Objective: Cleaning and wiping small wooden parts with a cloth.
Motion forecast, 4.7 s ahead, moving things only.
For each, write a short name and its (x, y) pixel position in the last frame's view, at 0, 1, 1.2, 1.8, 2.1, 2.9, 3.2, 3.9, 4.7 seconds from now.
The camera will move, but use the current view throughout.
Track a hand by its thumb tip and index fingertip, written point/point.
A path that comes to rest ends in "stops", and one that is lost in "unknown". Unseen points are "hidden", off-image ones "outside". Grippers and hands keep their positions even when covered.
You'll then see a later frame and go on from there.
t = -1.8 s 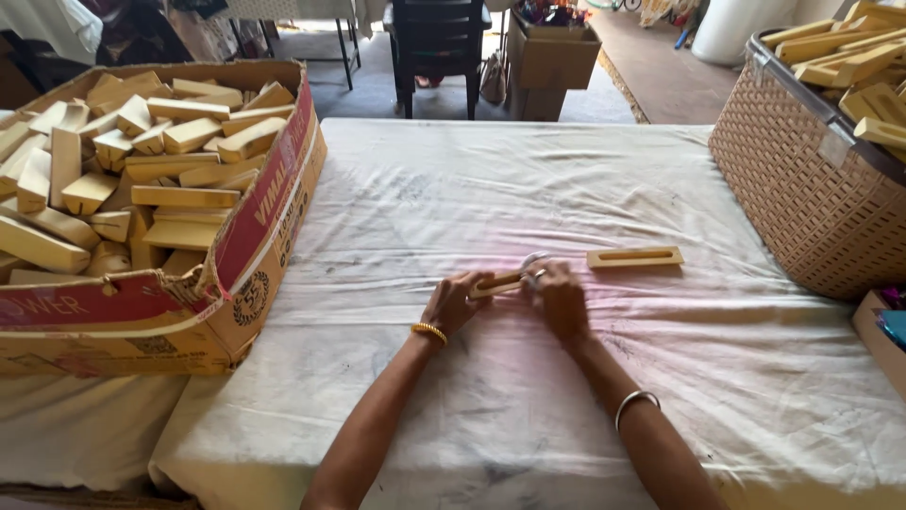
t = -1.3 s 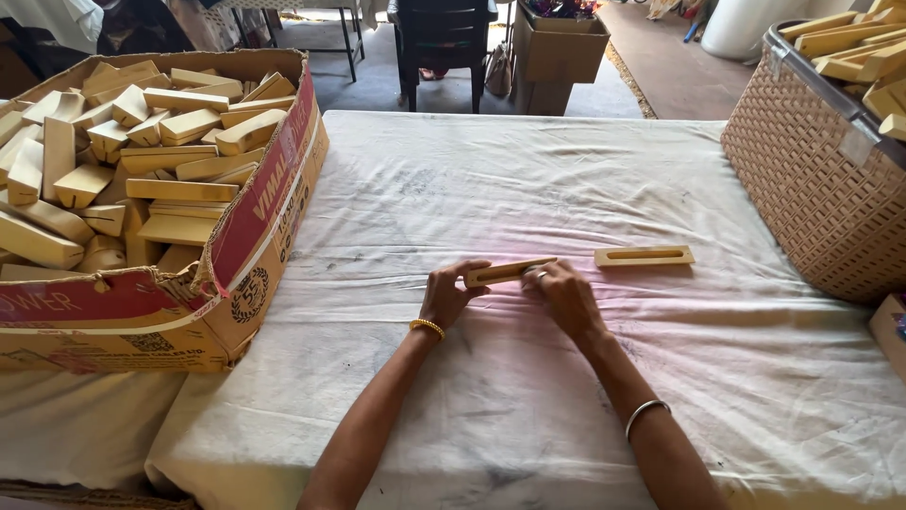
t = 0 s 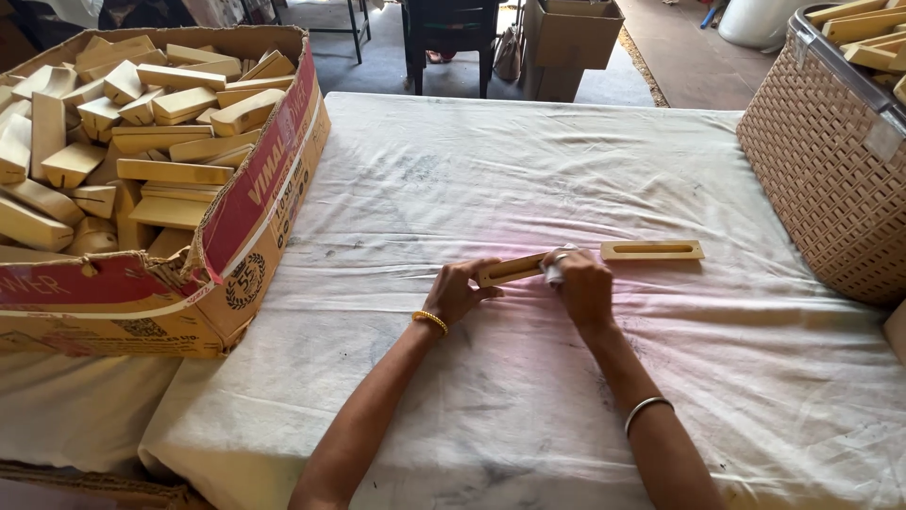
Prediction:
slotted wooden block: (518, 268) (521, 260) (510, 265) (513, 262) (506, 244) (531, 250) (513, 253) (528, 252) (506, 274)
small white cloth: (555, 271) (489, 248) (555, 234) (560, 246) (532, 217) (498, 233) (530, 242) (492, 249) (527, 303)
left hand: (504, 293)/(500, 259) (479, 252)/(490, 279) (478, 251)/(492, 274) (479, 248)/(494, 264) (482, 232)/(495, 249) (473, 237)/(488, 263) (482, 241)/(492, 259) (477, 235)/(490, 260) (491, 243)/(496, 258)
right hand: (546, 270)/(541, 259) (514, 281)/(479, 253) (545, 266)/(542, 231) (555, 250)/(550, 233) (508, 257)/(511, 222) (503, 269)/(488, 243) (532, 253)/(522, 236) (499, 275)/(484, 245) (512, 283)/(532, 286)

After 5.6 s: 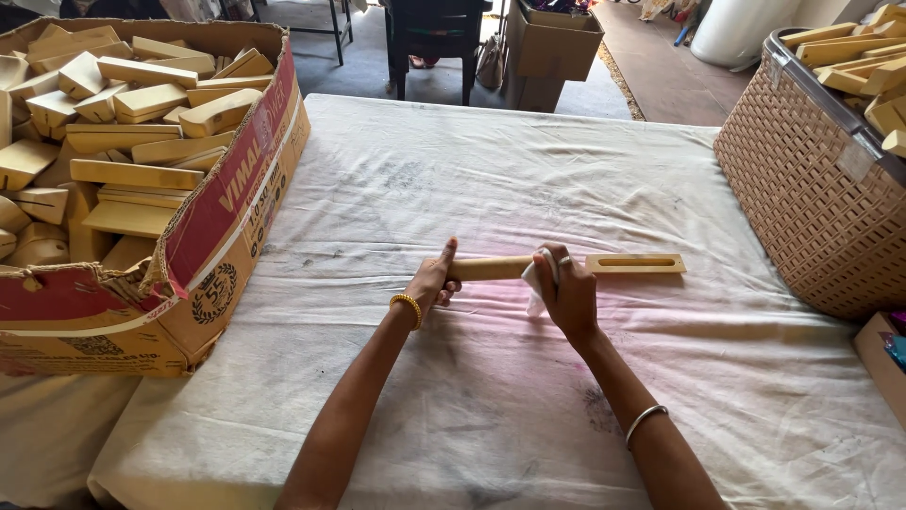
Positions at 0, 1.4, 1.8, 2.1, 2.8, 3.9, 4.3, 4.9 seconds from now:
slotted wooden block: (494, 268) (446, 243) (491, 240) (527, 259) (512, 257) (503, 245) (496, 268) (495, 256)
small white cloth: (537, 280) (534, 260) (499, 291) (546, 275) (518, 318) (485, 246) (508, 239) (488, 243)
left hand: (451, 239)/(463, 274) (449, 244)/(455, 247) (465, 249)/(485, 232) (514, 275)/(521, 250) (499, 271)/(506, 248) (455, 254)/(494, 275) (465, 258)/(503, 275) (463, 255)/(489, 261)
right hand: (539, 258)/(541, 253) (532, 254)/(534, 239) (497, 284)/(500, 271) (550, 248)/(558, 239) (510, 283)/(511, 273) (483, 290)/(479, 282) (511, 273)/(500, 250) (474, 313)/(482, 258)

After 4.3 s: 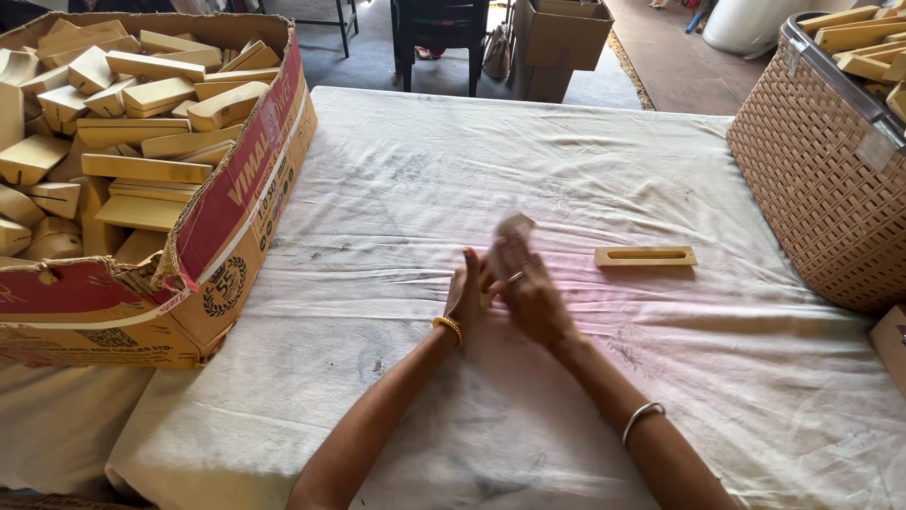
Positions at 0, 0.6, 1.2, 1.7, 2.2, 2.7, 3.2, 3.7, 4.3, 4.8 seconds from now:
slotted wooden block: (500, 261) (499, 249) (525, 279) (520, 280) (518, 291) (523, 277) (528, 277) (516, 271) (535, 270) (513, 276)
small white cloth: (512, 231) (492, 236) (554, 269) (556, 277) (553, 288) (559, 278) (489, 274) (521, 270) (489, 265) (529, 265)
left hand: (469, 251)/(507, 267) (466, 247)/(493, 253) (530, 300)/(527, 265) (524, 296)/(531, 270) (516, 292)/(522, 284) (517, 297)/(511, 272) (478, 248)/(488, 264) (488, 260)/(485, 259) (471, 245)/(490, 261) (483, 257)/(488, 261)
right hand: (515, 266)/(504, 242) (478, 306)/(486, 251) (553, 251)/(559, 231) (574, 249)/(560, 259) (576, 261)/(563, 267) (570, 242)/(567, 267) (484, 291)/(486, 277) (527, 271)/(515, 260) (492, 291)/(477, 268) (533, 264)/(534, 260)

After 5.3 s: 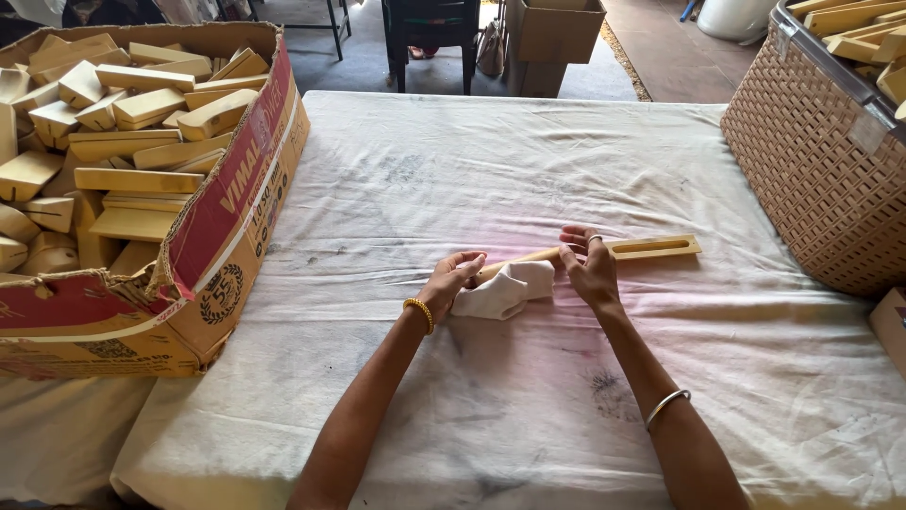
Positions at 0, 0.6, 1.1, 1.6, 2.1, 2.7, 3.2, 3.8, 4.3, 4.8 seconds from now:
slotted wooden block: (518, 262) (515, 259) (508, 259) hidden hidden hidden (491, 266) (503, 269) (512, 270) (498, 264)
small white cloth: (501, 290) (497, 291) (525, 287) (519, 284) (520, 274) (514, 264) (540, 247) (504, 261) stops
left hand: (484, 258)/(485, 257) (485, 260)/(487, 257) (524, 275)/(513, 243) (477, 257)/(484, 250) (481, 250)/(476, 235) (511, 272)/(483, 221) (492, 274)/(472, 239) (489, 285)/(489, 257) (464, 238)/(490, 259) (463, 245)/(482, 246)
right hand: (565, 245)/(568, 226) (535, 299)/(530, 282) (543, 237)/(545, 229) (537, 255)/(545, 230) (554, 242)/(569, 239) (531, 248)/(533, 221) (541, 245)/(542, 243) (501, 273)/(499, 240) (497, 276)/(490, 244) (503, 278)/(507, 246)

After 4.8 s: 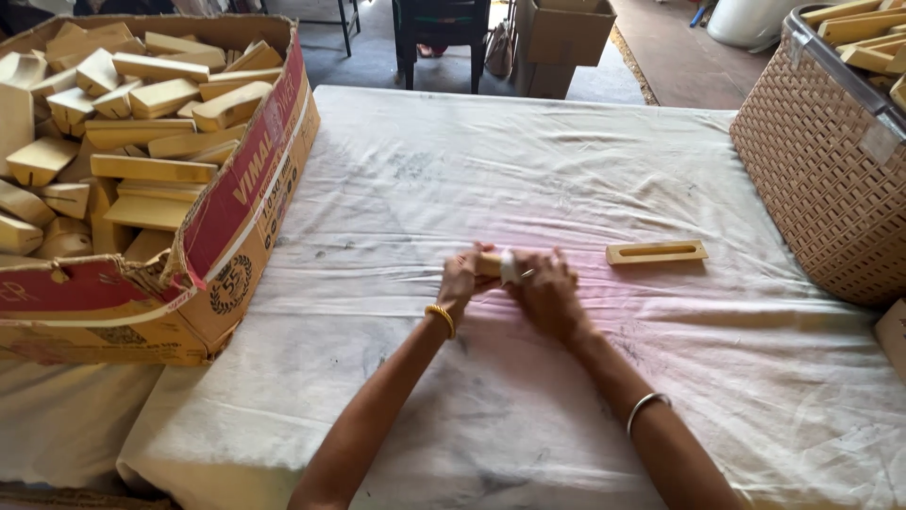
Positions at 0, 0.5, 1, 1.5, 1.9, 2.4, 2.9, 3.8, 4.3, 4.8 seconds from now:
slotted wooden block: (507, 265) (497, 273) (499, 262) (502, 261) (509, 258) (549, 249) (525, 248) (526, 244) (508, 230) (507, 247)
small white cloth: (511, 266) (507, 278) (522, 269) (529, 268) (557, 264) (570, 263) (556, 272) (543, 228) (501, 270) (509, 267)
left hand: (473, 245)/(491, 246) (476, 243)/(491, 245) (466, 232)/(484, 233) (451, 232)/(471, 231) (463, 232)/(483, 231) (503, 250)/(513, 235) (491, 237)/(498, 215) (514, 263)/(516, 239) (487, 242)/(500, 230) (479, 240)/(504, 248)
right hand: (512, 279)/(517, 248) (501, 288)/(516, 261) (509, 292)/(532, 265) (538, 265)/(546, 254) (530, 278)/(539, 269) (598, 227)/(571, 255) (568, 238)/(553, 248) (555, 251)/(547, 237) (517, 282)/(520, 280) (525, 272)/(512, 262)

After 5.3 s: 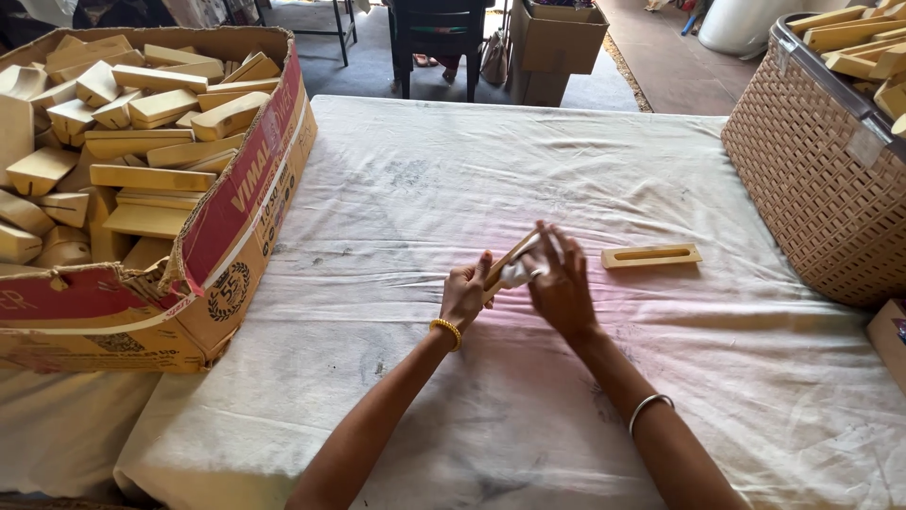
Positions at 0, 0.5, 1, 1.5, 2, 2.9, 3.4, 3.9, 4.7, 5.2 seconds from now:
slotted wooden block: (510, 259) (493, 265) (508, 285) (521, 289) (516, 284) (508, 270) (484, 279) (486, 276) (516, 282) (517, 281)
small white cloth: (521, 269) (555, 248) (531, 263) (536, 276) (540, 264) (508, 265) (501, 282) (521, 280) (531, 286) (538, 288)
left hand: (490, 253)/(507, 277) (471, 248)/(485, 271) (508, 270)/(512, 276) (513, 288)/(509, 276) (502, 273)/(498, 265) (488, 257)/(486, 281) (465, 239)/(476, 270) (467, 246)/(456, 255) (514, 279)/(504, 270) (506, 288)/(514, 275)
right hand: (531, 264)/(530, 263) (574, 243)/(564, 251) (525, 274)/(535, 268) (540, 272)/(548, 299) (553, 253)/(550, 277) (520, 273)/(515, 265) (514, 290)/(512, 267) (504, 306)/(521, 273) (540, 279)/(545, 269) (553, 282)/(548, 267)

